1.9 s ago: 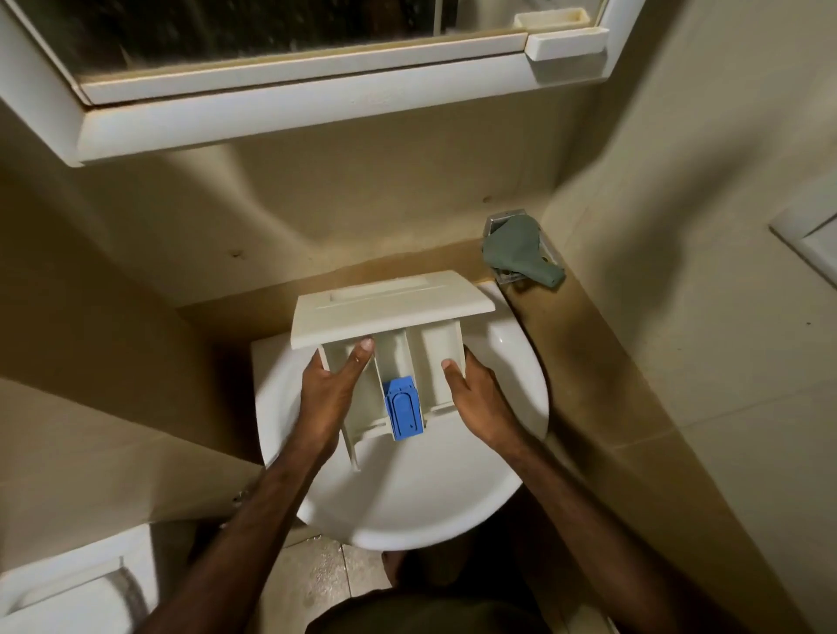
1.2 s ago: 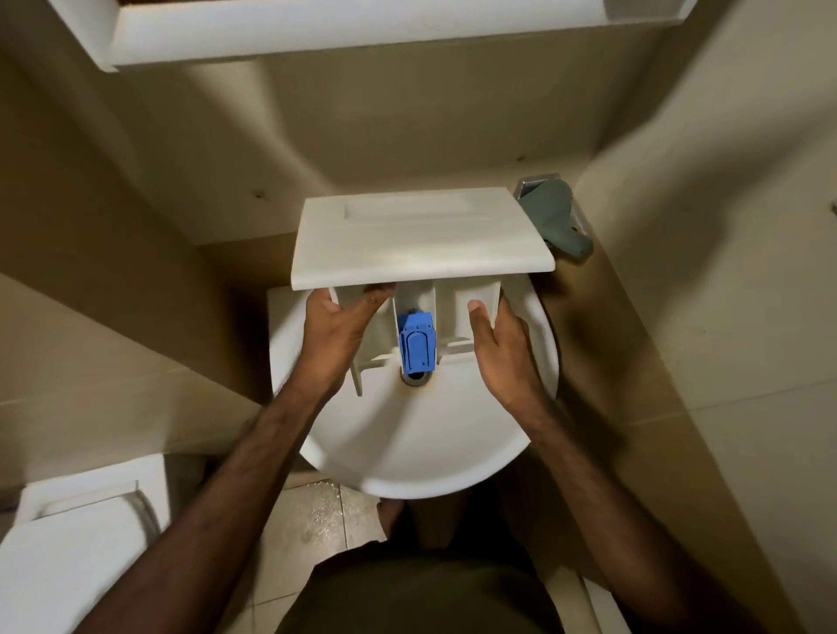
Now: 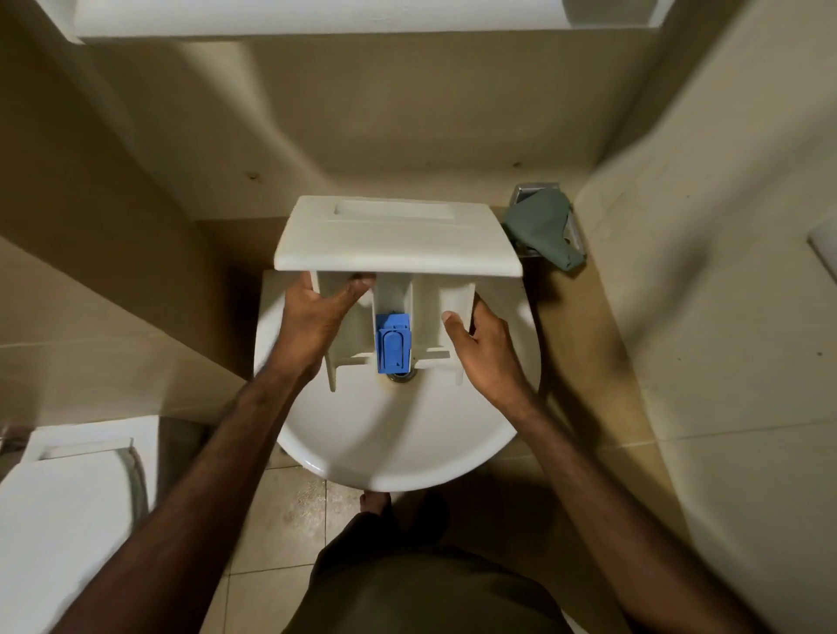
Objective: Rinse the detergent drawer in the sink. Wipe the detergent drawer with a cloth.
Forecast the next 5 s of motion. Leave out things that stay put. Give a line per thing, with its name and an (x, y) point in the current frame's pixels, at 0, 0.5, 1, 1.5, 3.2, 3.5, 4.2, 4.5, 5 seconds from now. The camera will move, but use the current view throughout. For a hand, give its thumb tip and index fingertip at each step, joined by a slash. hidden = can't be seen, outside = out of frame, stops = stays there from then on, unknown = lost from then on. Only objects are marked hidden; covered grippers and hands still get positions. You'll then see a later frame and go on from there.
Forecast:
white detergent drawer with blue insert: (395, 294) (390, 288) (409, 287) (404, 310) hidden (399, 313) (394, 315) (410, 298) (377, 304)
gray-green cloth: (543, 226) (543, 226) (543, 226) (543, 226) (543, 208) (430, 251) (418, 290) (334, 300) (373, 252)
left hand: (372, 277)/(360, 256) (370, 276)/(350, 254) (385, 282)/(366, 263) (390, 306)/(379, 282) unknown
right hand: (450, 310)/(452, 306) (456, 303)/(459, 293) (457, 306)/(458, 294) (460, 317)/(461, 298) (567, 198)/(563, 196) (443, 268)/(438, 246) (433, 293)/(429, 274) (332, 329)/(335, 278) (372, 256)/(377, 247)

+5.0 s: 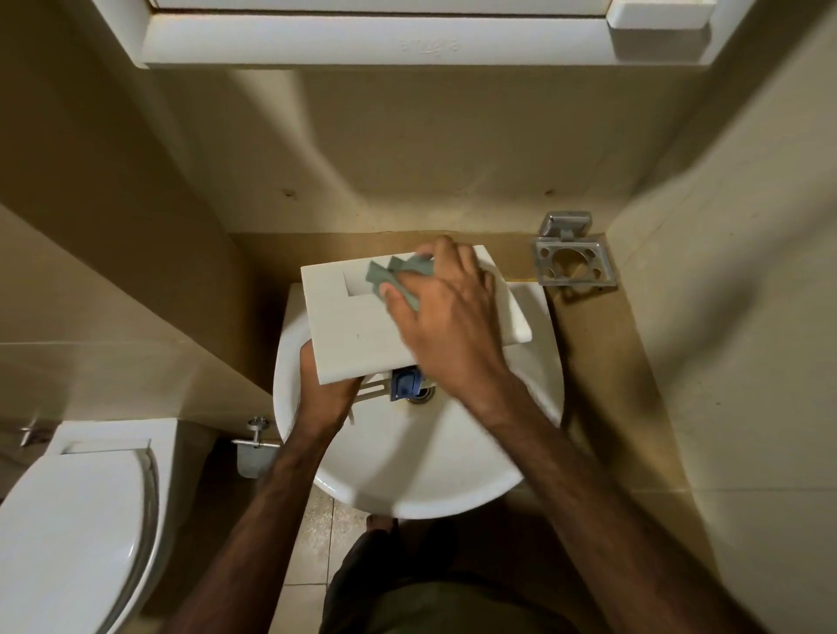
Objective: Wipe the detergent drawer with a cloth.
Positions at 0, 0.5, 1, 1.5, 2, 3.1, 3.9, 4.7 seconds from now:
white detergent drawer with blue insert: (399, 329) (404, 344) (422, 355) (440, 345) (417, 346) (407, 370) (400, 371) (392, 353)
gray-green cloth: (399, 277) (369, 283) (423, 303) (315, 296) (497, 303) (439, 314) (434, 385) (423, 364)
left hand: (376, 355)/(374, 332) (378, 363)/(384, 346) (382, 370)/(393, 352) (377, 366)/(365, 376) (383, 360)/(377, 335) (360, 319)/(391, 340) (349, 324)/(385, 338) (348, 332)/(377, 338)
right hand: (398, 282)/(404, 272) (387, 297)/(369, 292) (448, 298)/(433, 307) (345, 316)/(323, 305) (510, 281)/(504, 269) (451, 362)/(451, 332) (441, 403)/(437, 398) (435, 389)/(427, 381)

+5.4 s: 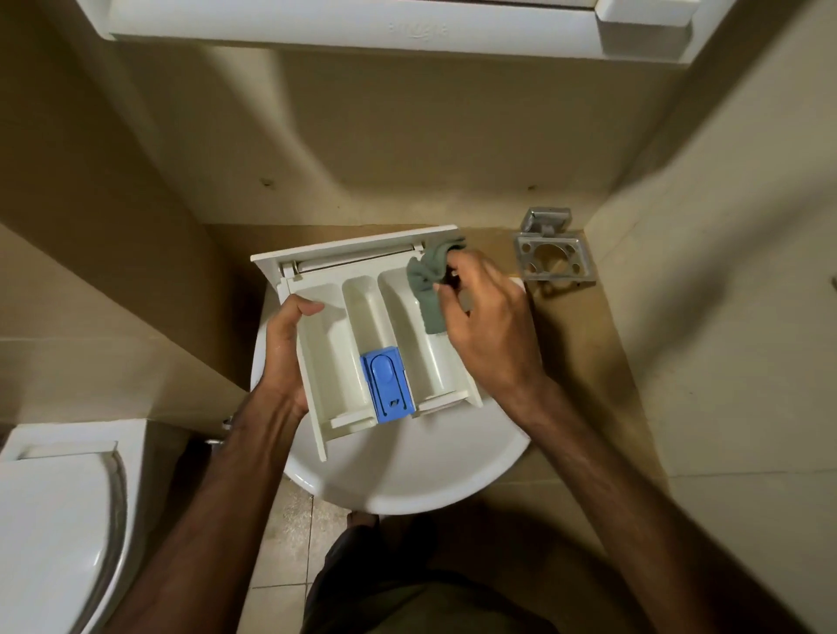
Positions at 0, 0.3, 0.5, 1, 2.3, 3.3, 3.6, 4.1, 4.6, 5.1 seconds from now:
white detergent drawer with blue insert: (375, 331) (381, 343) (376, 334) (379, 344) (385, 357) (397, 374) (399, 361) (396, 358) (409, 358) (411, 348)
gray-green cloth: (432, 277) (414, 332) (411, 355) (378, 301) (387, 354) (394, 365) (402, 358) (375, 322) (348, 342) (346, 379)
left hand: (324, 305)/(352, 304) (330, 305)/(359, 308) (325, 299)/(354, 306) (331, 292)/(369, 302) (348, 314)/(378, 326) (353, 310)/(387, 319) (346, 304)/(387, 314) (315, 297)/(388, 314) (329, 296)/(382, 331) (334, 292)/(389, 309)
right hand: (445, 292)/(434, 271) (433, 347)/(410, 323) (427, 367)/(417, 353) (409, 319)/(395, 304) (399, 357)/(393, 365) (416, 364)/(406, 375) (416, 355)/(396, 355) (421, 314)/(413, 283) (358, 381)/(361, 344) (368, 393)/(361, 387)

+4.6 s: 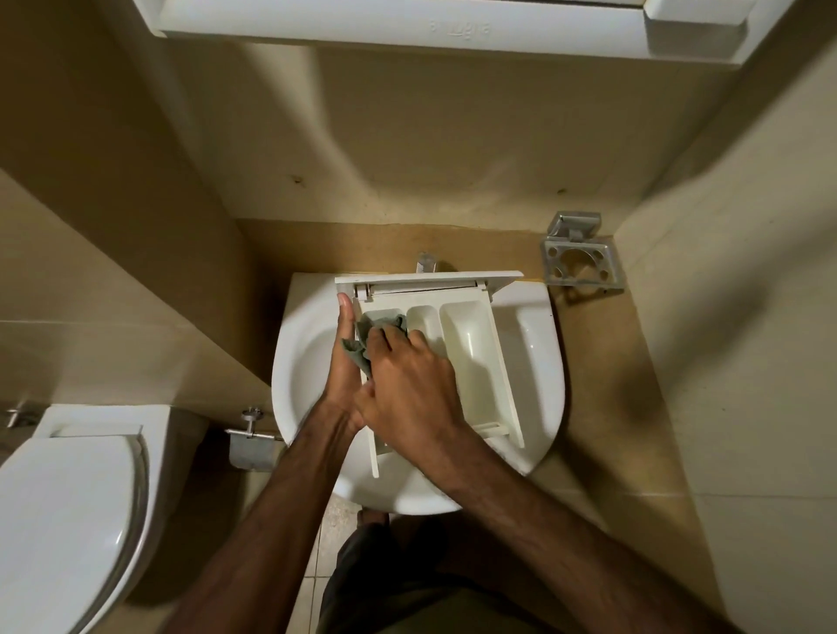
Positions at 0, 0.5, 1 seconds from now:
gray-green cloth: (369, 340) (366, 376) (357, 360)
left hand: (353, 293)/(403, 330) (357, 289)/(410, 308) (363, 290)/(395, 316)
right hand: (377, 379)/(381, 342) (386, 391)/(380, 385) (382, 370)/(379, 356)

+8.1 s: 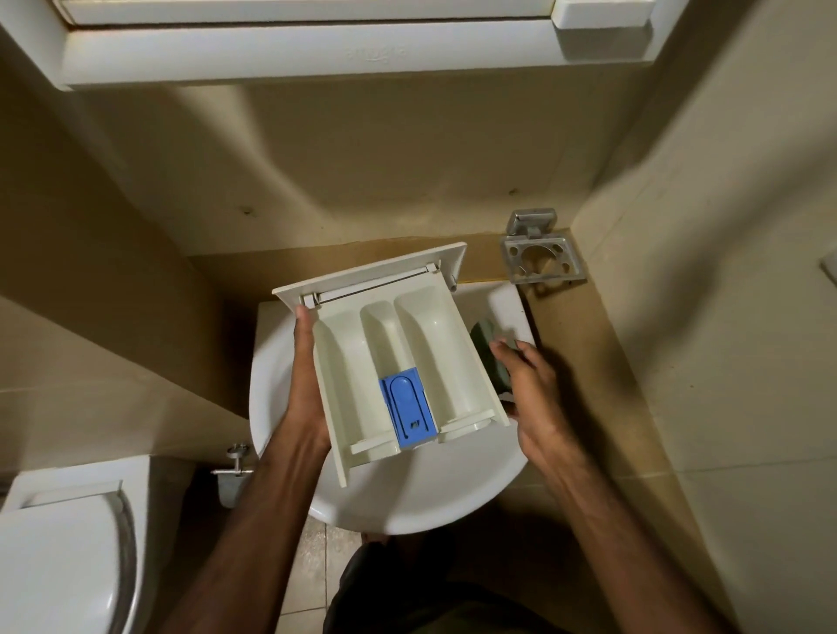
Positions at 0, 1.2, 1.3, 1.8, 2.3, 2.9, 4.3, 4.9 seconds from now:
white detergent drawer with blue insert: (391, 353) (424, 332) (425, 331) (399, 347) (398, 364) (393, 369) hidden (398, 317)
gray-green cloth: (493, 358) (508, 345) (509, 345) (443, 279) (419, 292) (421, 281) hidden (536, 335)
left hand: (309, 304)/(374, 313) (377, 359)/(384, 317) (378, 358)/(384, 316) (376, 396)/(377, 375) (338, 362)/(335, 345) (345, 340)/(345, 332) unknown
right hand: (489, 346)/(491, 341) (479, 349)/(495, 312) (480, 346)/(496, 313) (473, 308)/(459, 280) (436, 305)/(408, 279) (413, 301)/(415, 260) unknown

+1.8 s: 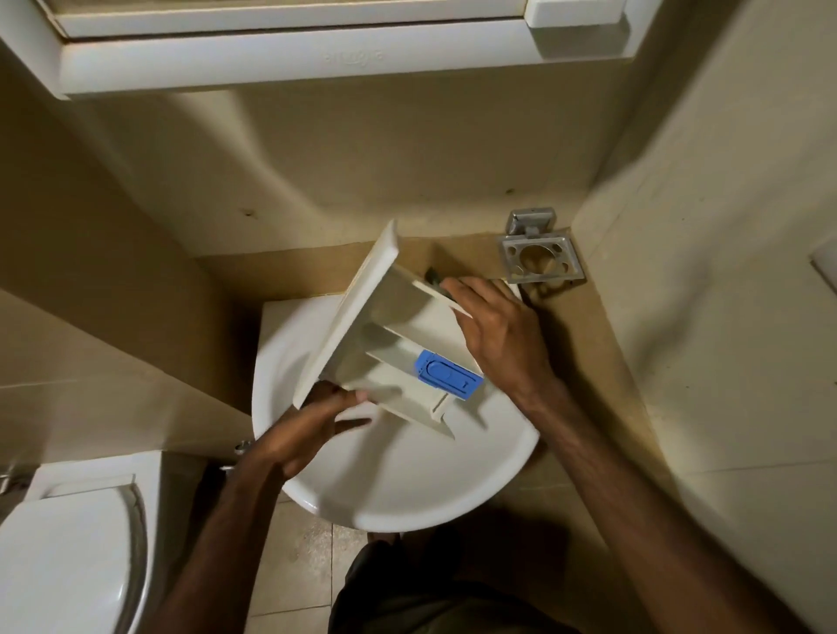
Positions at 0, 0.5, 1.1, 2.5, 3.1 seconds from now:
white detergent drawer with blue insert: (392, 346) (390, 364) (385, 369) hidden (390, 317)
gray-green cloth: (435, 280) (413, 293) (412, 282) hidden (527, 335)
left hand: (369, 395)/(372, 375) (330, 360)/(329, 344) (338, 339)/(338, 331) unknown
right hand: (466, 308)/(452, 280) (429, 305)/(402, 279) (403, 301)/(406, 260) unknown

